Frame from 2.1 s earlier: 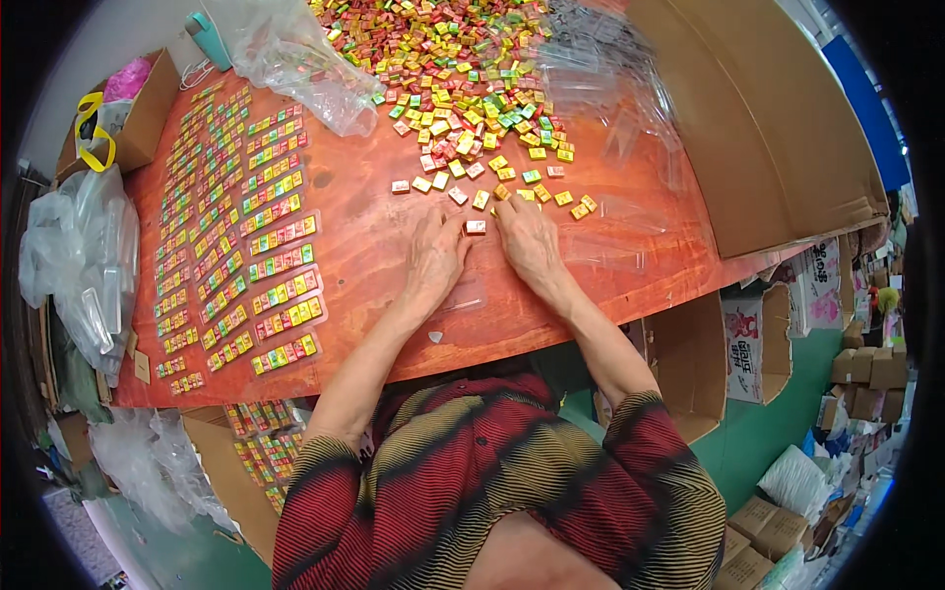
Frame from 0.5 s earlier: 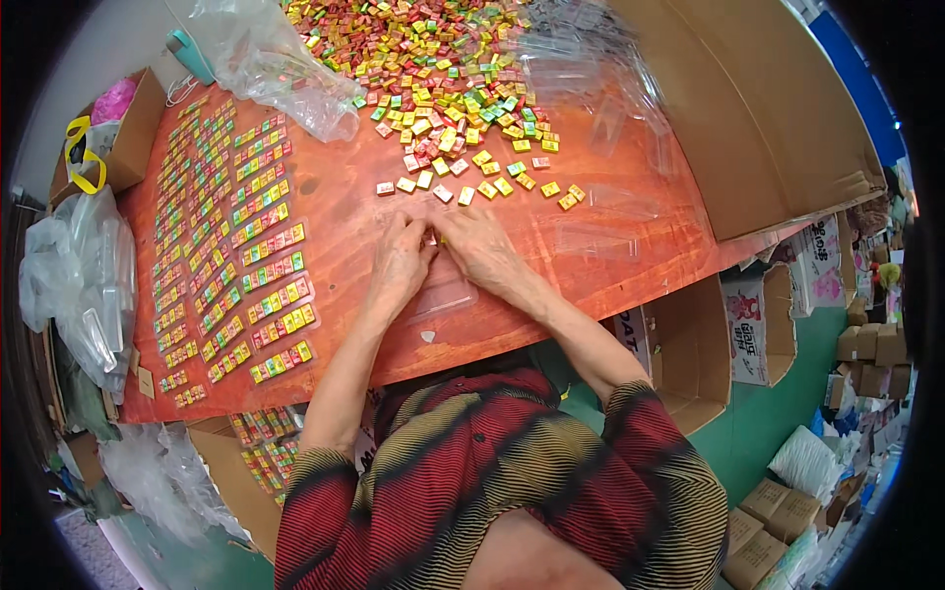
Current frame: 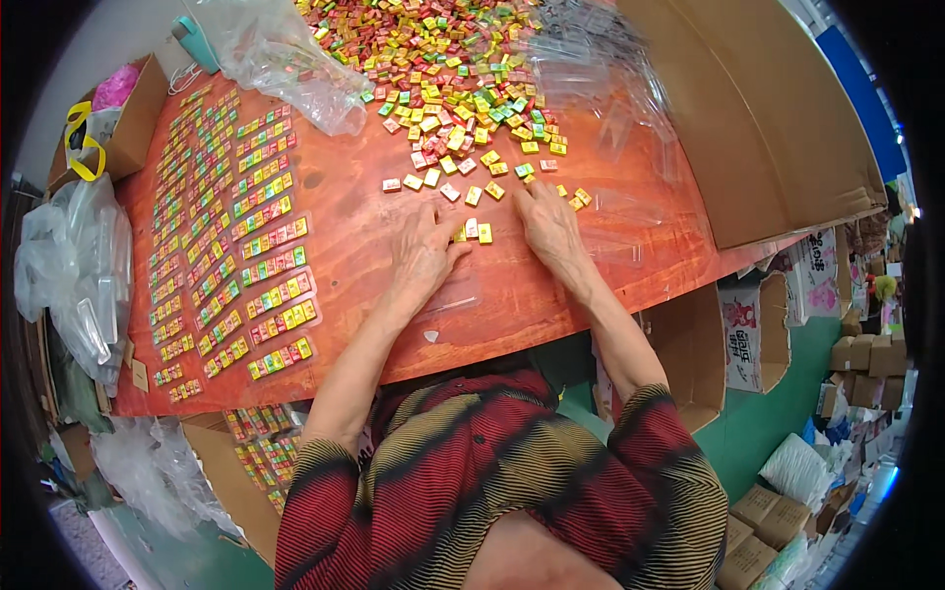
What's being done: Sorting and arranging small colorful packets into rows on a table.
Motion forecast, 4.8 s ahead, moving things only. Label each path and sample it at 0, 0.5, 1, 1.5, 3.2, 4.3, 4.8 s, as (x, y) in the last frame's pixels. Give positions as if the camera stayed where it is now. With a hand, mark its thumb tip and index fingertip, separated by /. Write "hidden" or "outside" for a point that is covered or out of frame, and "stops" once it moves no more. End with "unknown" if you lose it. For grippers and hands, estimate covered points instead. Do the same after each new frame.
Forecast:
clear plastic tray: (443, 298) (443, 298) (443, 298) (443, 298) (428, 300) (423, 301) (421, 307)
yellow packet: (484, 233) (484, 233) (484, 233) (484, 233) (429, 296) hidden hidden
yellow packet: hidden (506, 223) (499, 232) (498, 231) (443, 292) (435, 296) (435, 299)
green packet: (524, 170) (510, 198) (495, 229) hidden (453, 291) stops
left hand: (466, 251)/(463, 216) (470, 248)/(464, 223) (463, 246)/(458, 223) (462, 251)/(459, 221) (432, 322)/(415, 286) (440, 332)/(420, 285) (443, 336)/(415, 285)
right hand: (524, 211)/(516, 194) (519, 172)/(523, 155) (506, 236)/(497, 211) (504, 243)/(499, 212) (460, 323)/(454, 285) (482, 305)/(469, 280) (458, 313)/(444, 279)

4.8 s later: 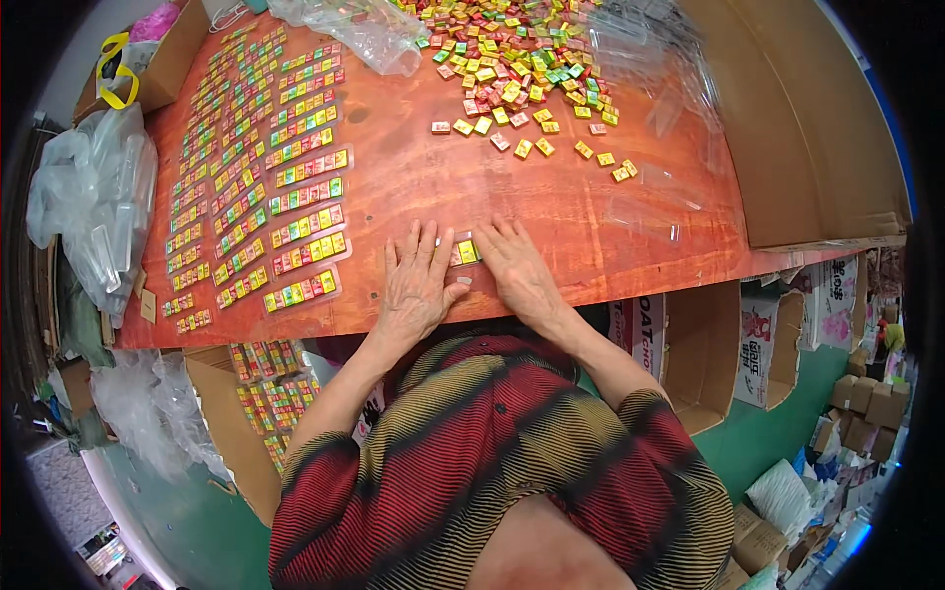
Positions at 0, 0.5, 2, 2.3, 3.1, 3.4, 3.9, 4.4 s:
clear plastic tray: (455, 254) (460, 253) (418, 141) (386, 125) (395, 125) stops
clear plastic tray: (644, 226) (644, 226) (644, 226) (644, 226) (516, 278) (499, 254) (495, 252) (471, 249)
clear plastic lid: (670, 186) (670, 186) (670, 186) (670, 186) (588, 218) (594, 212) (591, 234) (520, 237)
left hand: (471, 289)/(449, 233) (483, 296)/(458, 234) (434, 156)/(422, 127) (396, 145)/(389, 114) (524, 276)/(519, 267) (469, 261)/(474, 251) (471, 288)/(476, 258) (462, 274)/(471, 246)
right hand: (489, 268)/(480, 230) (489, 228)/(485, 182) (518, 139)/(514, 112) (570, 165)/(573, 137) (582, 235)/(592, 209) (580, 234)/(582, 207) (570, 251)/(568, 226) (519, 261)/(505, 230)

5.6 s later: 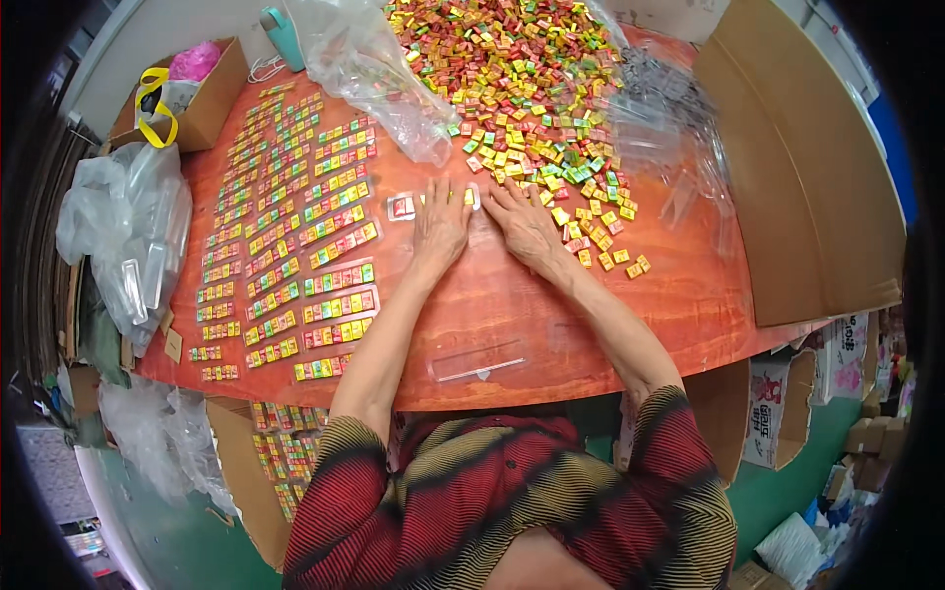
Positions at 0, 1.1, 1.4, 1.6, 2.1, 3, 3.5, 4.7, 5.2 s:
clear plastic tray: (434, 202) (410, 170) stops
clear plastic lid: (434, 202) (410, 170) stops
yellow packet: hidden hidden hidden (477, 222) (455, 220) (467, 278) (467, 278) (487, 292) (512, 287)
pale red packet: hidden hidden hidden hidden hidden hidden hidden (497, 280) (525, 280)
left hand: (470, 211)/(462, 184) (508, 197)/(503, 167) (483, 235)/(480, 197) (483, 264)/(485, 229) (468, 243)/(466, 216) (450, 272)/(451, 255) (449, 287)/(449, 274) (492, 296)/(491, 269) (503, 296)/(507, 273)
right hand: (506, 222)/(487, 198) (513, 179)/(509, 156) (528, 211)/(527, 184) (538, 229)/(534, 208) (482, 232)/(479, 223) (486, 256)/(485, 250) (489, 277)/(489, 271) (514, 285)/(516, 278) (547, 267)/(549, 261)

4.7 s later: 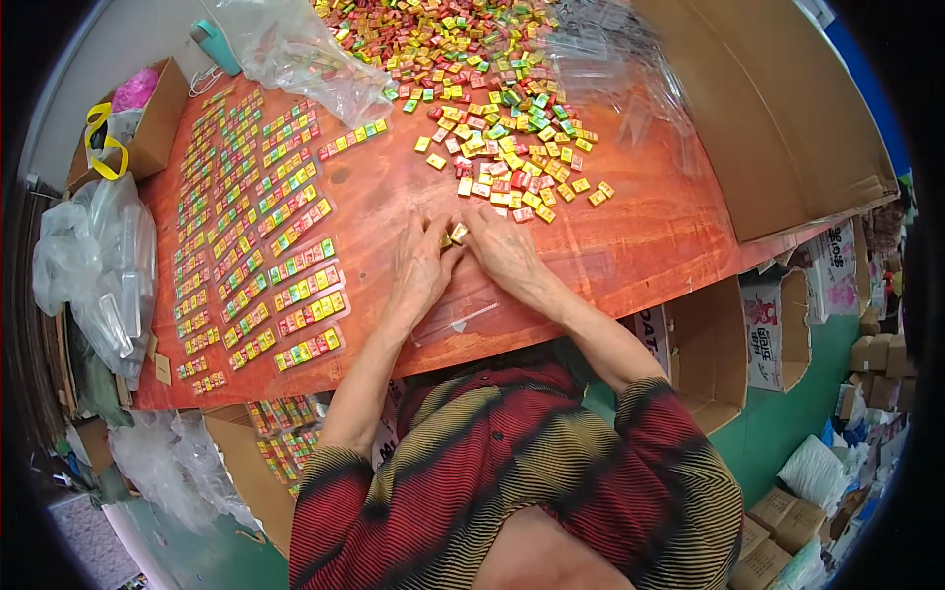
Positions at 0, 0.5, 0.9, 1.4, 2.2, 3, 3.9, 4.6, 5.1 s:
yellow packet: (446, 240) (470, 231) (473, 223) (467, 232) (430, 244) hidden hidden hidden hidden
pale red packet: (459, 232) (488, 226) (488, 226) (488, 226) hidden hidden hidden hidden hidden
left hand: (458, 250)/(452, 222) (469, 247)/(469, 223) (467, 239)/(469, 216) (459, 246)/(459, 228) (442, 262)/(437, 233) (466, 251)/(466, 222) (458, 256)/(453, 234) (464, 253)/(459, 230) (465, 252)/(460, 228)
right hand: (478, 234)/(479, 227) (510, 211)/(510, 205) (527, 186)/(532, 184) (529, 197)/(537, 192) (468, 241)/(456, 231) (489, 235)/(487, 226) (488, 198)/(488, 191) (530, 222)/(530, 205) (556, 217)/(550, 207)

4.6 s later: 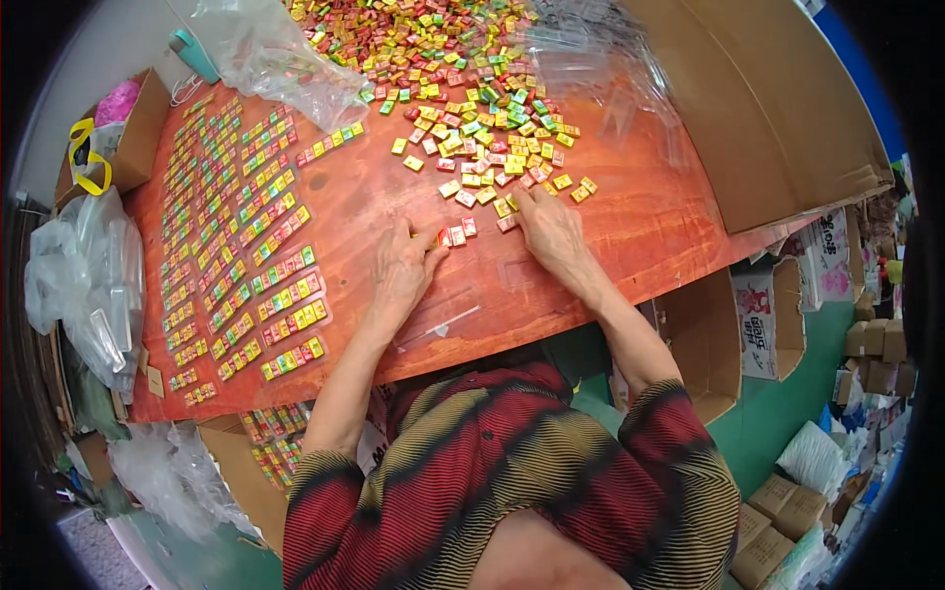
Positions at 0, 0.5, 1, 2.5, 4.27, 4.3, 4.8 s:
pale red packet: (456, 236) (456, 236) (456, 236) (468, 230) (436, 312) (436, 312) hidden
pale red packet: (468, 227) (468, 227) (468, 227) (479, 222) (445, 307) (446, 307) hidden
left hand: (447, 253)/(441, 230) (448, 253)/(441, 228) (449, 253)/(442, 228) (458, 249)/(454, 220) (434, 344)/(415, 311) (436, 346)/(415, 311) (457, 360)/(424, 310)
right hand: (512, 220)/(512, 202) (539, 214)/(533, 204) (511, 219)/(506, 202) (503, 243)/(484, 213) (465, 322)/(455, 285) (465, 328)/(456, 287) (465, 362)/(455, 301)

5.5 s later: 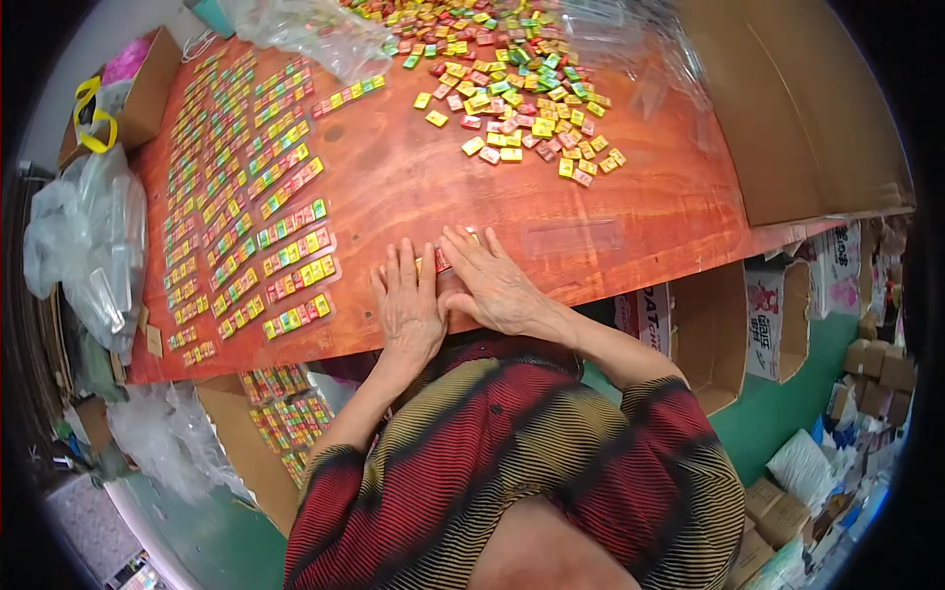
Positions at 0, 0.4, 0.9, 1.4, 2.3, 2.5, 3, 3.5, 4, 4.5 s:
clear plastic tray: (436, 260) (396, 168) (369, 136) stops
clear plastic tray: (573, 236) (574, 240) (506, 247) (495, 270) stops
pale red packet: hidden hidden hidden (502, 170) (473, 172) (468, 171) (470, 187) hidden hidden hidden
yellow packet: hidden hidden hidden hidden (541, 166) (541, 166) (541, 166) (517, 183) (500, 190) (486, 189)
left hand: (453, 293)/(431, 248) (397, 188)/(389, 157) (491, 231)/(482, 192) (467, 202)/(465, 170) (470, 190)/(463, 163) (464, 192)/(460, 171) (467, 199)/(468, 171) (492, 200)/(487, 175) (497, 205)/(495, 176) (486, 206)/(485, 179)
right hand: (450, 310)/(448, 247) (542, 258)/(547, 220) (549, 190)/(552, 166) (526, 175)/(510, 159) (509, 186)/(509, 175) (491, 167)/(489, 158) (488, 201)/(487, 180) (528, 190)/(531, 183) (496, 153)/(509, 143) (509, 190)/(503, 160)

